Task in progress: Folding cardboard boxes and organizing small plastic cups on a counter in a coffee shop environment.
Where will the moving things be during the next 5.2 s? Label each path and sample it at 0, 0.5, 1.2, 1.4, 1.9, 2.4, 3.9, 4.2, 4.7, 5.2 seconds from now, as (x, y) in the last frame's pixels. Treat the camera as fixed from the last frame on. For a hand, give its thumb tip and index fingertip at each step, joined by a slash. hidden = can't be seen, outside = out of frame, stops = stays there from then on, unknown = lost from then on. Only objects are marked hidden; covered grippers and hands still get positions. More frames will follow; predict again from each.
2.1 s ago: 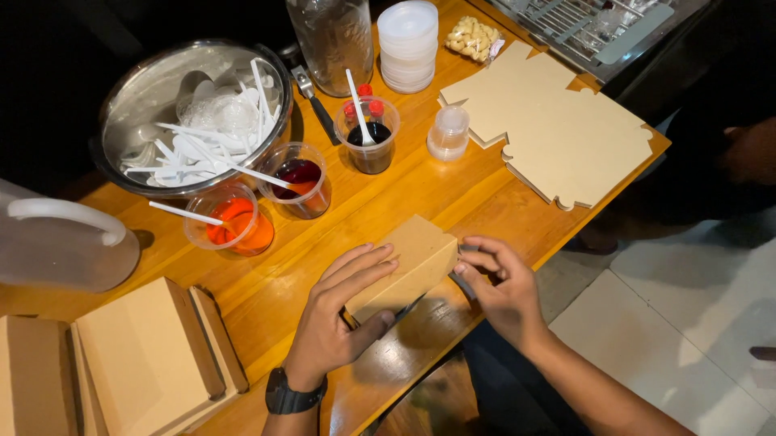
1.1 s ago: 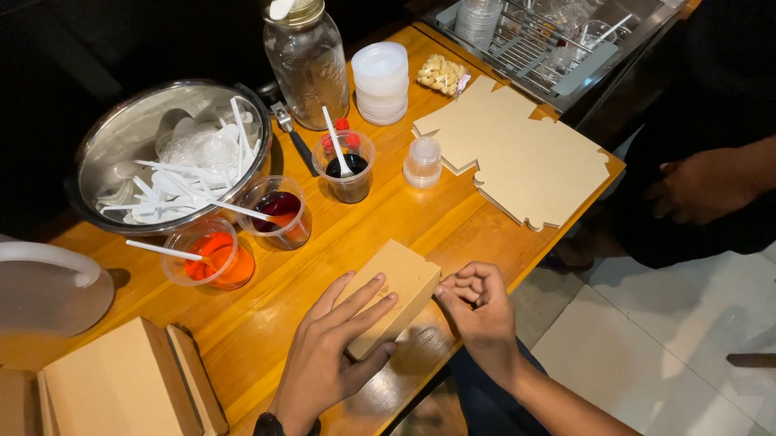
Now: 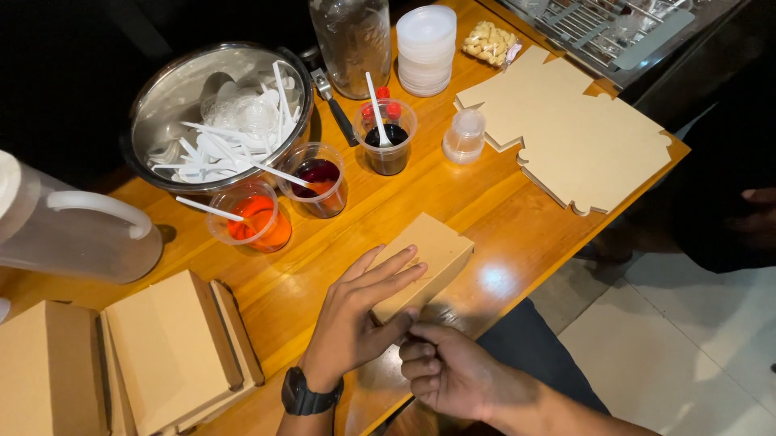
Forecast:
folded brown cardboard box with small stain: (420, 264) (425, 266) (417, 274) (424, 272) (413, 285) (410, 290) (409, 284) (412, 286) (427, 291) (419, 283)
left hand: (416, 309)/(427, 268) (421, 313)/(434, 273) (426, 321)/(442, 293) (430, 298)/(440, 290) (421, 307)/(393, 260) (390, 310)/(380, 259) (386, 315)/(395, 361) (390, 320)/(365, 290) (401, 339)/(373, 295) (391, 332)/(358, 294)
right hand: (404, 321)/(419, 339) (407, 324)/(425, 330) (453, 318)/(436, 297) (447, 291)/(428, 260) (425, 294)/(405, 249) (398, 298)/(381, 259) (394, 299)/(375, 254) (398, 300)/(382, 253) (400, 401)/(369, 307) (447, 268)/(453, 219)

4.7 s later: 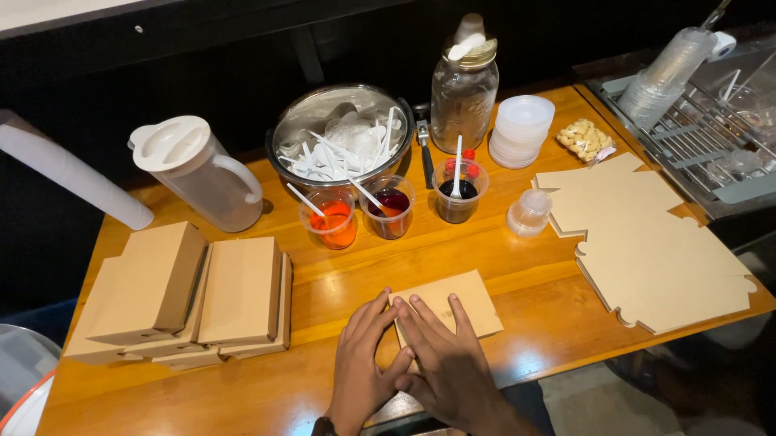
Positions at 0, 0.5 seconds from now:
right hand: (391, 386)/(395, 308) (471, 307)/(492, 271)

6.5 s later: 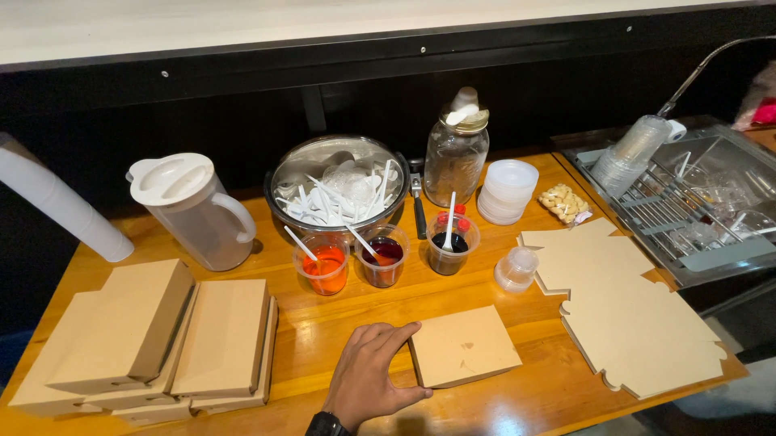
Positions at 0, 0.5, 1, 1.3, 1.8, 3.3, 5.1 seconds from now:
left hand: (432, 396)/(417, 326) (431, 397)/(417, 326) (432, 398)/(417, 326) (429, 398)/(409, 323) (427, 399)/(409, 325) (432, 399)/(407, 327) (439, 393)/(447, 336)

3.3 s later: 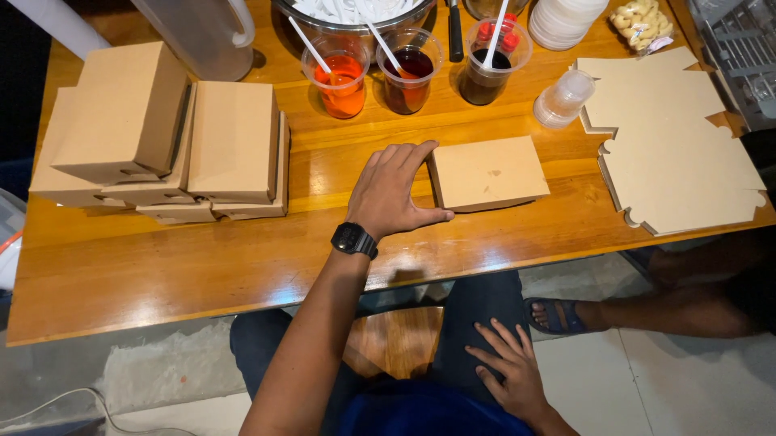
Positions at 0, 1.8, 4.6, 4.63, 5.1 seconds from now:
left hand: (455, 216)/(435, 145) (467, 206)/(483, 151) (460, 204)/(471, 138) (460, 204)/(471, 137) (458, 204)/(471, 146)

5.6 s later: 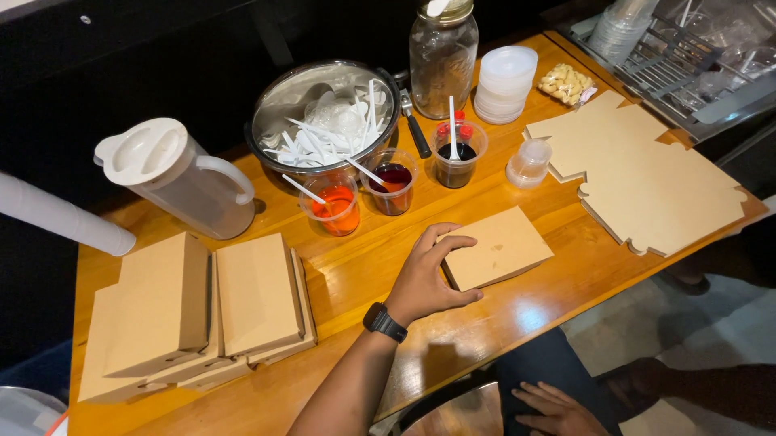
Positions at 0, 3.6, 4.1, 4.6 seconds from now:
left hand: (480, 295)/(474, 246) (456, 230)/(450, 226) (459, 230)/(457, 230) (490, 279)/(485, 220)

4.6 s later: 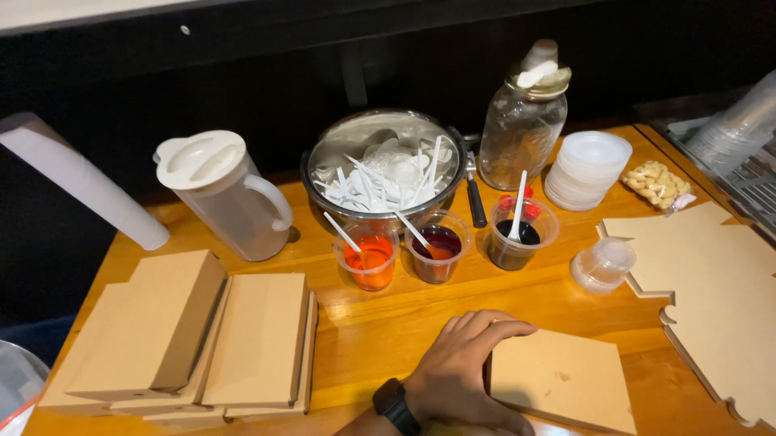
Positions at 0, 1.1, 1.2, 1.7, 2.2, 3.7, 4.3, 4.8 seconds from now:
folded brown cardboard box with small stain: (560, 381) (665, 358) (664, 358) (675, 376) stops
stack of small clear plastic cups: (603, 265) (603, 265) (603, 265) (603, 265) (603, 265) (474, 316) (527, 403) (532, 365)
single small clear plastic cup: hidden hidden hidden hidden hidden (575, 292) (462, 327) (457, 323)
left hand: (526, 418)/(532, 330) (509, 362)/(512, 361) (509, 363)/(513, 361) (502, 353)/(504, 355) (460, 319)/(443, 309) (471, 349)/(466, 304) outside/(517, 377) outside/(505, 331)
right hand: outside/(469, 395) (642, 366)/(670, 336) (633, 363)/(665, 334) (555, 206)/(575, 182) (448, 211)/(448, 208) (581, 304)/(586, 271) (471, 339)/(466, 285) (550, 374)/(529, 330)

